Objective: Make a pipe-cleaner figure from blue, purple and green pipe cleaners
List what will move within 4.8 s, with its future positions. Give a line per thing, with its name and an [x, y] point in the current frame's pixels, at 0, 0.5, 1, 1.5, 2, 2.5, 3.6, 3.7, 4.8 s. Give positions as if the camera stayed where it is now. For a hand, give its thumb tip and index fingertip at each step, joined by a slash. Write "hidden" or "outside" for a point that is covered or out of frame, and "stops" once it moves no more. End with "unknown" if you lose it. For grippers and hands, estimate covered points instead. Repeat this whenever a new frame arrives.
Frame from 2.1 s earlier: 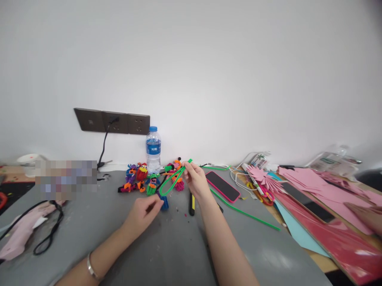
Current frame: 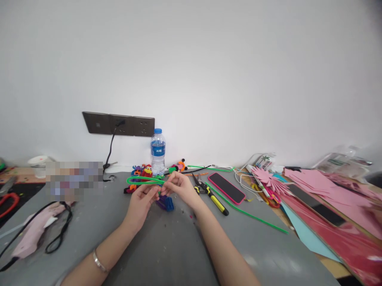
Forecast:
green pipe cleaner: [147, 181] [153, 181] [154, 184] [155, 185] [156, 185] [156, 182] [157, 181] [157, 181] [174, 209]
left hand: [159, 188]/[157, 187] [157, 187]/[157, 188] [156, 186]/[156, 189] [157, 187]/[155, 189] [156, 187]/[155, 189] [156, 187]/[154, 187] [159, 188]/[157, 186] [161, 189]/[160, 190] [177, 225]/[167, 227]
right hand: [164, 182]/[170, 184] [157, 198]/[157, 198] [157, 198]/[157, 200] [157, 205]/[164, 207] [157, 207]/[162, 208] [157, 207]/[164, 203] [157, 202]/[164, 201] [157, 201]/[164, 201] [177, 198]/[174, 199]

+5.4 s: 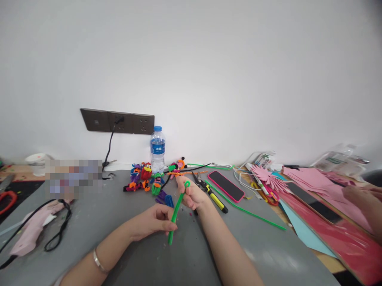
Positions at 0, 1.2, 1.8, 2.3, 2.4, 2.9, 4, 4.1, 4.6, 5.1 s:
green pipe cleaner: [177, 210] [157, 178] [155, 175] [156, 175] [155, 175] [152, 175] [161, 173] [162, 173] stops
yellow and black pliers: [204, 190] [204, 190] [199, 188] [209, 185] [212, 172] [205, 163] [188, 187] [188, 187] [187, 185] [182, 182]
left hand: [179, 228]/[168, 228] [162, 186]/[160, 187] [161, 185]/[155, 184] stops
right hand: [186, 188]/[180, 189] [197, 176]/[200, 180] [192, 190]/[202, 179] [207, 170]/[202, 175] [213, 163]/[203, 167] [213, 157]/[191, 155] [189, 184]/[173, 188] [188, 185]/[173, 188] [189, 184]/[173, 185] [178, 186]/[170, 178]

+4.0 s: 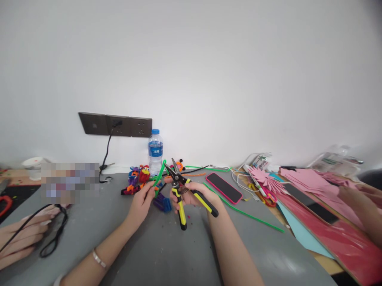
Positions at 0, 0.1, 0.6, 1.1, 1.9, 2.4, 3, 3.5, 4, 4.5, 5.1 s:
green pipe cleaner: [159, 176] [159, 175] [163, 178] [162, 176] [159, 176] [160, 178] [166, 179] [185, 179] [197, 189] [198, 186] [168, 196]
short green pipe cleaner piece: hidden hidden hidden hidden [162, 175] [163, 175] [169, 179] [184, 181] [196, 190] [184, 205] [184, 205]
yellow and black pliers: [183, 189] [183, 189] [183, 187] [179, 184] [198, 183] [195, 187] [199, 186] stops
right hand: [186, 186]/[171, 191] [185, 187]/[170, 191] [186, 186]/[171, 188] [175, 188]/[168, 181] [189, 176]/[191, 176] [191, 186]/[201, 178] [168, 182]/[164, 182] [184, 168]/[182, 176] [188, 171]/[185, 175] [190, 177]/[190, 178] [167, 196]/[174, 199]

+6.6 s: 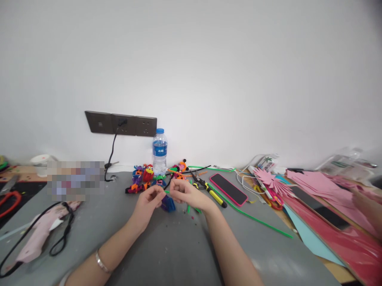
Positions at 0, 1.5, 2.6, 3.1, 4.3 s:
green pipe cleaner: [168, 192] [173, 201] [168, 209] [178, 189] [180, 183]
left hand: [166, 192]/[163, 197] [175, 204]/[169, 210] [161, 189]/[159, 197] [161, 187]/[157, 195] [167, 193]/[163, 198]
right hand: [167, 193]/[174, 196] [173, 199]/[177, 201] [161, 197]/[167, 201] [163, 189]/[162, 188] [168, 189]/[171, 189]

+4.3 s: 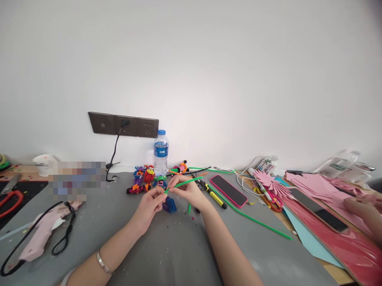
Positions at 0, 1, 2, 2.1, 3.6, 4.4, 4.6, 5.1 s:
green pipe cleaner: [181, 184] [178, 178] [177, 182] [178, 182] [174, 180] [176, 182] [175, 187] [173, 188]
left hand: [169, 193]/[164, 198] [166, 190]/[166, 198] [167, 191]/[166, 198] [165, 190]/[164, 196] [171, 196]/[168, 203] [165, 190]/[163, 195] [161, 188]/[161, 192] [160, 186]/[157, 194]
right hand: [169, 189]/[173, 190] [173, 182]/[171, 186] [170, 185]/[171, 186] [170, 185]/[171, 186] [171, 183]/[168, 188] [171, 185]/[173, 185] [170, 188]/[173, 190] [168, 191]/[169, 190]

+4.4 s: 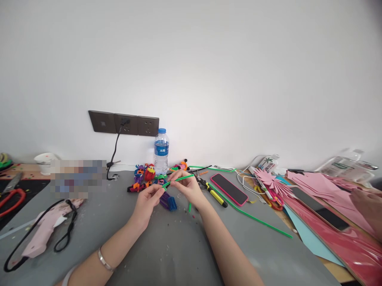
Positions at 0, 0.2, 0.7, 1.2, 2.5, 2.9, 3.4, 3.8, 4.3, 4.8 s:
green pipe cleaner: [177, 180] [176, 186] [173, 187] [175, 187] [176, 184] [177, 182] [175, 186] [170, 191] [170, 190] [174, 181]
left hand: [165, 188]/[164, 193] [162, 186]/[161, 190] [161, 185]/[158, 192] [173, 196]/[173, 205] [174, 197]/[166, 205] [171, 193]/[166, 201] [163, 187]/[161, 193] [160, 184]/[157, 192] [159, 183]/[156, 191] [165, 187]/[164, 196]
right hand: [171, 183]/[174, 184] [171, 186]/[174, 188] [168, 189]/[169, 188] [173, 184]/[174, 192] [169, 190]/[172, 192] [169, 186]/[173, 189] [167, 188]/[173, 190] [162, 193]/[168, 192] [163, 192]/[164, 191] [171, 183]/[169, 186]

